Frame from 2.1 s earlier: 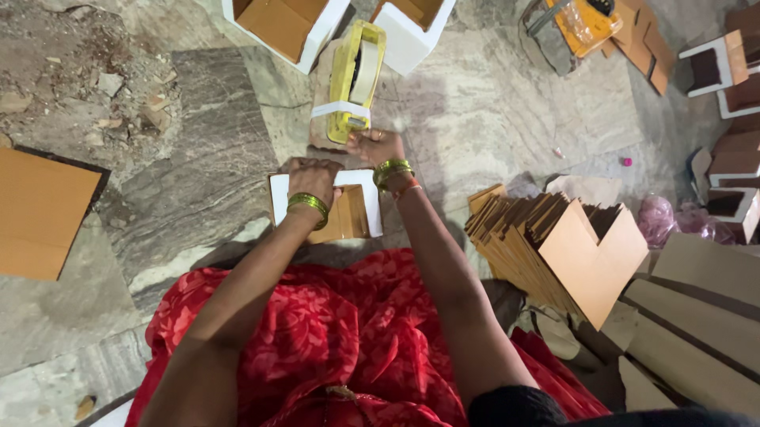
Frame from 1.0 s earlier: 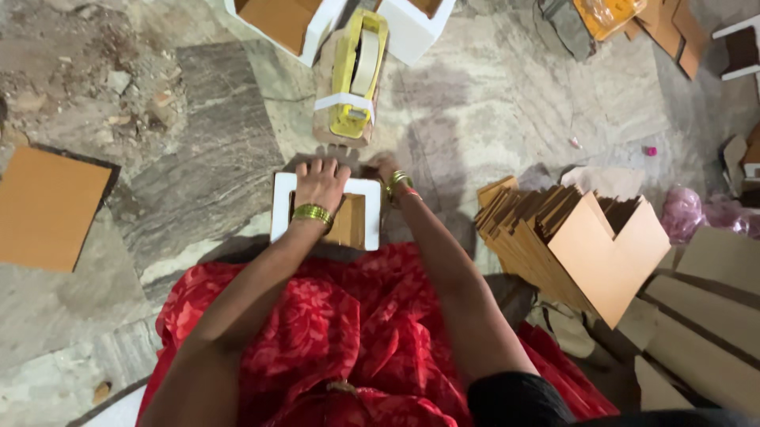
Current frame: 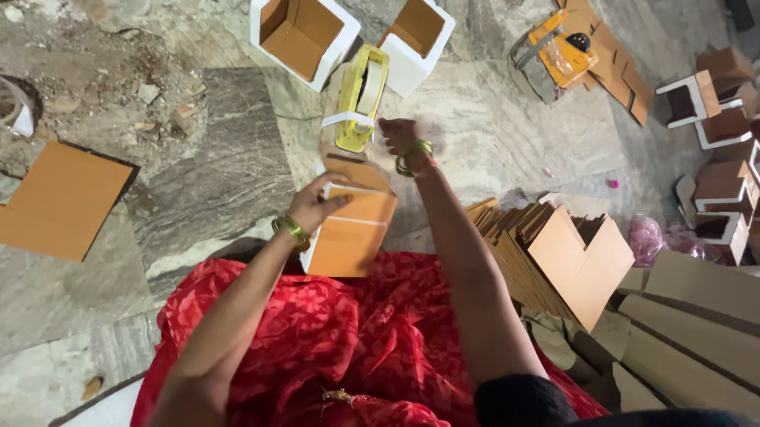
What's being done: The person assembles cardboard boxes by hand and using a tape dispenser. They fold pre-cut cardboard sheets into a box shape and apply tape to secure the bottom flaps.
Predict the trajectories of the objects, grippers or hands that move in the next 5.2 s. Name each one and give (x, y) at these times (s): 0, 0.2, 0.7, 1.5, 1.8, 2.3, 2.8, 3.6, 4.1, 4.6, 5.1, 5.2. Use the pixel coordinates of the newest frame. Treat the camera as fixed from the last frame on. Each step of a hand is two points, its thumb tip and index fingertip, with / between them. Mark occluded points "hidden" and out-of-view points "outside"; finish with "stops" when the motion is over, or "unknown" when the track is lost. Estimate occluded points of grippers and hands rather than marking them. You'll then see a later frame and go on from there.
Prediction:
white foam corner box covered in brown cardboard: (350, 219) (349, 216) (350, 216) (346, 213) (347, 222) (359, 225) (349, 233) (352, 236) (381, 213) (374, 219) stops
left hand: (347, 200)/(346, 183) (343, 178)/(341, 166) (346, 175)/(340, 167) (354, 187)/(335, 166) (356, 191)/(337, 169) (369, 221)/(361, 184) (359, 213)/(352, 187) (322, 188)/(335, 186) (314, 174)/(308, 172) (352, 184)/(348, 175) stops
right hand: (384, 119)/(377, 127) (362, 117)/(367, 128) (373, 191)/(370, 188) (362, 142)/(359, 149) (351, 163)/(356, 163) (391, 189)/(403, 181) (377, 189)/(410, 152) (400, 230)/(408, 206) (398, 227)/(412, 210) (372, 234)/(373, 224) (363, 201)/(372, 181) (357, 203)/(379, 179)

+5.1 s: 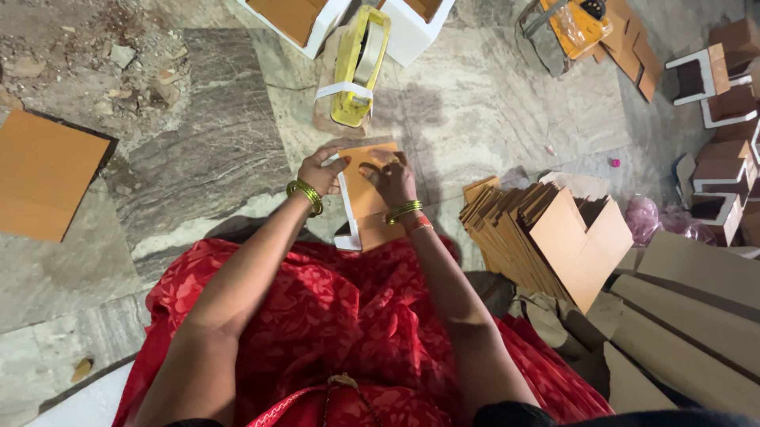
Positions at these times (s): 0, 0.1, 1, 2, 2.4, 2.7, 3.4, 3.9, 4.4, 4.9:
white foam corner box covered in brown cardboard: (372, 197) (372, 197) (352, 181) (355, 180) (354, 184) (350, 187) (355, 197) (366, 222) (398, 259) (384, 167)
left hand: (348, 160)/(343, 150) (348, 161)/(344, 151) (339, 142)/(332, 127) (347, 141)/(341, 126) (362, 157)/(339, 130) (356, 167)/(339, 133) (358, 174)/(348, 142) (370, 235)/(367, 192) (403, 224)/(406, 202) (325, 142)/(318, 133)
right hand: (360, 175)/(370, 154) (353, 177)/(378, 152) (388, 89)/(388, 94) (360, 169)/(368, 163) (354, 174)/(364, 178) (372, 113)/(373, 117) (354, 136)/(359, 135) (394, 169)/(410, 158) (430, 218)/(472, 183) (447, 186)/(471, 154)

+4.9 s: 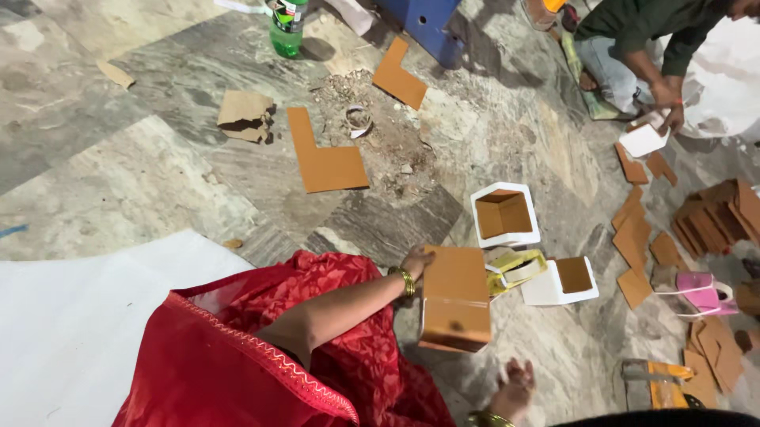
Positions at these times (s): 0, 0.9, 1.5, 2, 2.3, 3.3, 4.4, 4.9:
white foam corner box covered in brown cardboard: (455, 298) (508, 414) hidden hidden hidden hidden hidden hidden
white foam corner box with brown lining: (505, 215) (505, 215) (505, 215) (488, 124) (510, 86) outside outside (461, 336)
L-shaped brown cardboard sheet: outside outside hidden hidden hidden outside (448, 349) (385, 312)
left hand: (439, 252)/(438, 247) (414, 276)/(411, 271) (418, 248)/(418, 245) (417, 229)/(419, 229) (417, 231)/(418, 231) outside (396, 334)/(453, 323) (384, 270)/(406, 259)
right hand: (486, 344)/(517, 340) (501, 403)/(517, 400) (516, 238)/(539, 223) (493, 190)/(508, 185) (501, 177)/(519, 180) outside outside (458, 352)/(470, 341)

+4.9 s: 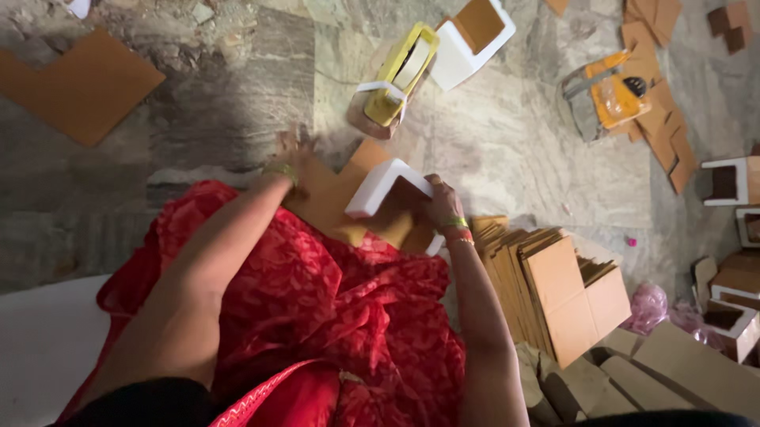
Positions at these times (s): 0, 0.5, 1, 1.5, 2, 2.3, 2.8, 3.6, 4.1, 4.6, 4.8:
white foam corner box with brown lining: (397, 208) (401, 209) (396, 215) (391, 213) (392, 213) (390, 211) (395, 210) (393, 212) (386, 207) (379, 172) (381, 170)
L-shaped brown cardboard sheet: (332, 199) (338, 189) (351, 182) (349, 180) (348, 180) (348, 175) (390, 149) (400, 153) (386, 160) (378, 119) (378, 113)
left hand: (300, 162)/(315, 135) (311, 160)/(300, 152) (326, 163)/(317, 155) (325, 163)/(317, 151) (324, 163)/(318, 150) (333, 163)/(327, 150) (377, 205)/(367, 160) (362, 202)/(364, 164) (362, 186)/(364, 140) (354, 150)/(358, 109) (355, 152)/(359, 108)
right hand: (418, 198)/(425, 181) (423, 193)/(425, 176) (416, 196)/(419, 182) (409, 196)/(412, 179) (413, 197)/(414, 180) (408, 197)/(413, 179) (398, 197)/(407, 179) (401, 164)/(406, 162) (385, 187)/(389, 177) (366, 149)/(370, 123) (361, 143)/(373, 115)

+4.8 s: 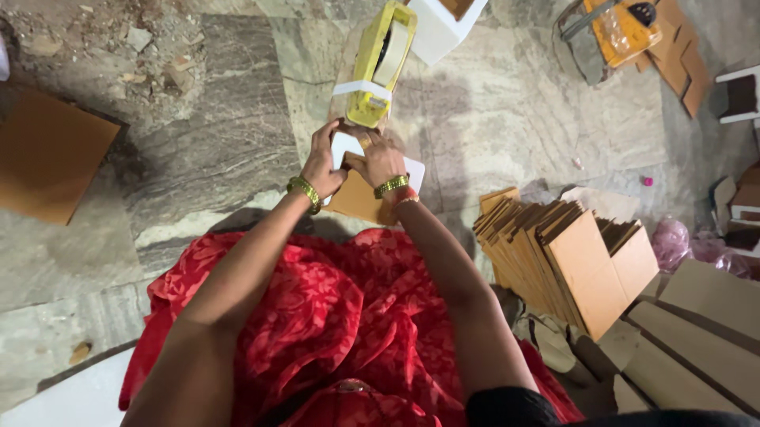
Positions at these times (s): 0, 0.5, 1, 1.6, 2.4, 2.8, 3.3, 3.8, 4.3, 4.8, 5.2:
white foam corner box with brown lining: (373, 180) (375, 180) (374, 179) (371, 179) (377, 182) (377, 180) (370, 188) (370, 192) (365, 196) (370, 205) (371, 200)
left hand: (340, 169)/(335, 121) (341, 167)/(336, 121) (341, 166)/(335, 123) (344, 162)/(339, 125) (344, 163)/(340, 125) (345, 170)/(340, 129) (345, 173)/(342, 132) (342, 178)/(341, 137) (343, 179)/(344, 145) (345, 181)/(350, 150) (340, 174)/(338, 154)
right hand: (345, 159)/(352, 125) (327, 223)/(335, 201) (329, 212)/(336, 203) (388, 94)/(387, 103) (351, 187)/(350, 184) (352, 169)/(352, 171) (382, 128)/(383, 124) (374, 120)/(371, 117) (349, 155)/(359, 145) (363, 171)/(363, 159) (379, 175)/(400, 166)

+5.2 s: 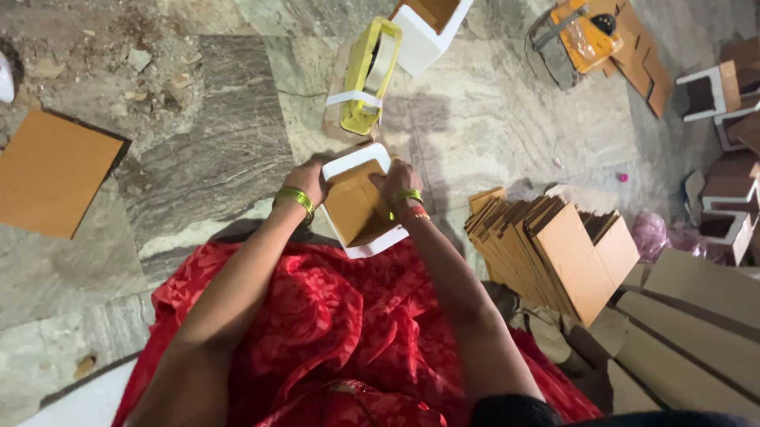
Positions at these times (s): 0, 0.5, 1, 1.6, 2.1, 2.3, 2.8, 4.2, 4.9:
left hand: (333, 177)/(330, 158) (341, 170)/(345, 149) (341, 170)/(347, 148) (344, 173)/(350, 149) (355, 174)/(350, 151) (349, 175)/(349, 153) (345, 174)/(352, 151) (341, 172)/(345, 152) (337, 175)/(345, 157)
right hand: (370, 176)/(389, 166) (398, 133)/(407, 122) (369, 112)/(374, 115) (357, 192)/(355, 194) (350, 183)/(343, 181) (388, 181)/(392, 176) (371, 181)/(405, 145) (352, 179)/(351, 151) (343, 152)/(341, 141)

